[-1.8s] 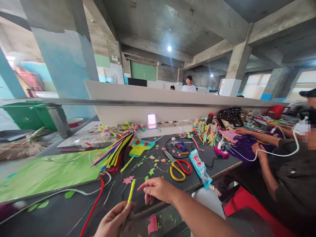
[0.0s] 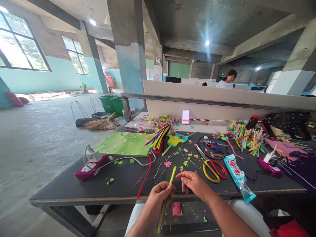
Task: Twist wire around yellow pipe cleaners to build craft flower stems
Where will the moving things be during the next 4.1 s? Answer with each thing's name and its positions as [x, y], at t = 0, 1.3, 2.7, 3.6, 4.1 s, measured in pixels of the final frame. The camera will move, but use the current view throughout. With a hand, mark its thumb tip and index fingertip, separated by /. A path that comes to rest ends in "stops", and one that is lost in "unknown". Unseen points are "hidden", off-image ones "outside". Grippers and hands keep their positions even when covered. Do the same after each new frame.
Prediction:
yellow pipe cleaner with thin wire: [166, 197] [165, 202] [171, 206] [175, 203] [177, 199]
left hand: [174, 184]/[174, 190] [172, 189]/[173, 194] [176, 196]/[176, 202] [181, 204]/[175, 198] [181, 196]/[176, 199]
right hand: [181, 178]/[176, 178] [185, 179]/[181, 176] [182, 191]/[179, 184] [181, 188]/[179, 186] [180, 188]/[179, 188]

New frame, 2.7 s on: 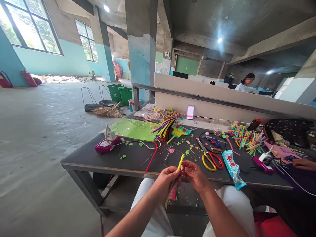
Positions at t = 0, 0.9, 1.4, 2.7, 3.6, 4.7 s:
yellow pipe cleaner with thin wire: [175, 178] [178, 176] [180, 174] [186, 171] [179, 169] [179, 170]
left hand: [180, 170]/[180, 176] [184, 176]/[179, 173] [184, 172]/[179, 174] [185, 175]/[186, 172] [179, 170]/[179, 172] [178, 172]/[179, 173]
right hand: [185, 168]/[182, 164] [184, 166]/[182, 166] [183, 166]/[182, 167] [187, 167]/[189, 172] [179, 174]/[180, 169] [179, 172]/[178, 175]

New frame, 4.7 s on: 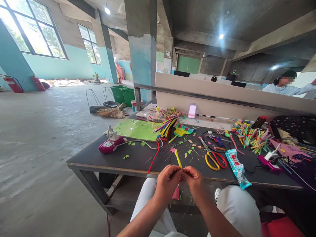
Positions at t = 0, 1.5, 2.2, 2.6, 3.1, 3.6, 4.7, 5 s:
yellow pipe cleaner with thin wire: [182, 170] [186, 180] [187, 181] [186, 181] [186, 182] stops
left hand: [180, 171]/[181, 173] [182, 184]/[185, 189] [182, 185]/[183, 192] [182, 185]/[185, 191] [180, 187]/[180, 193] [177, 187]/[182, 189] [180, 188]/[177, 196] [178, 190]/[177, 197]
right hand: [181, 172]/[180, 175] [187, 171]/[192, 178] [186, 176]/[188, 182] [187, 177]/[187, 182] [185, 178]/[185, 185] stops

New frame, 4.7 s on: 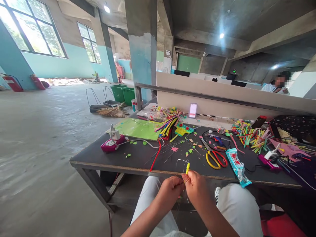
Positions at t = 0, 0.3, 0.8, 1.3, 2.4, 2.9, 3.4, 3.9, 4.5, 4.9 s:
yellow pipe cleaner with thin wire: [186, 177] [185, 179] [186, 178] [186, 177] [184, 177] [191, 177] [190, 177] [188, 178] [183, 173] [181, 173]
left hand: [182, 185]/[180, 193] [180, 187]/[179, 194] [179, 182]/[184, 180] [183, 182]/[185, 186] [182, 174]/[181, 180] [178, 160]/[176, 153] [187, 170]/[188, 163] [191, 172]/[190, 176] [185, 167]/[185, 169] [183, 167]/[182, 169]
right hand: [185, 173]/[186, 180] [185, 175]/[186, 182] [187, 172]/[189, 179] [185, 171]/[188, 180] [195, 155]/[192, 160] [193, 156]/[193, 160] [192, 154]/[192, 158] [189, 153]/[188, 156] [188, 166]/[187, 165] [188, 167]/[188, 165]

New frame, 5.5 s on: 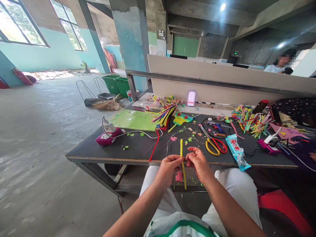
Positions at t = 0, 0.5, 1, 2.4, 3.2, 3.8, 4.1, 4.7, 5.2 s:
yellow pipe cleaner with thin wire: [182, 163] [182, 163] [180, 164] [191, 174] [182, 167] [180, 167] [179, 165] [182, 172] [185, 182]
left hand: [185, 158]/[184, 160] [184, 158]/[184, 159] [183, 158]/[182, 162] [189, 173]/[192, 174] [182, 158]/[181, 162] [180, 159]/[179, 163] [180, 159]/[180, 164] [191, 150]/[191, 150] [200, 161]/[197, 163]
right hand: [189, 155]/[189, 149] [191, 154]/[191, 153] [191, 155]/[191, 154] [189, 158]/[188, 156] [187, 161]/[185, 160] [184, 164]/[180, 171] [179, 169]/[176, 171] [181, 168]/[179, 174] [179, 174]/[178, 179]

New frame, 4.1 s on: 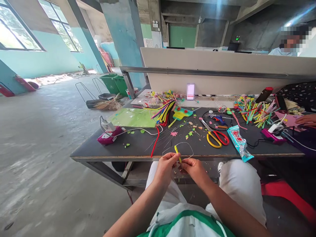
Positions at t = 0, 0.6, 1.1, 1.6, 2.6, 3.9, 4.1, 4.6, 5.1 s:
yellow pipe cleaner with thin wire: [180, 159] [183, 166] [186, 176] [190, 166] [190, 165] [183, 155] [191, 154] [188, 154] [185, 156]
left hand: [180, 154]/[180, 159] [190, 145]/[190, 144] [200, 155]/[197, 157] [185, 150]/[185, 149] [192, 160]/[193, 158] [187, 155]/[187, 155] [185, 156]/[183, 153] [186, 165]/[189, 160] [185, 159]/[187, 160]
right hand: [180, 163]/[177, 166] [181, 163]/[180, 168] [179, 168]/[179, 173] [188, 161]/[186, 165] [189, 159]/[182, 157] [197, 152]/[194, 153] [197, 151]/[195, 152] [194, 151]/[192, 152] [190, 156]/[188, 156]

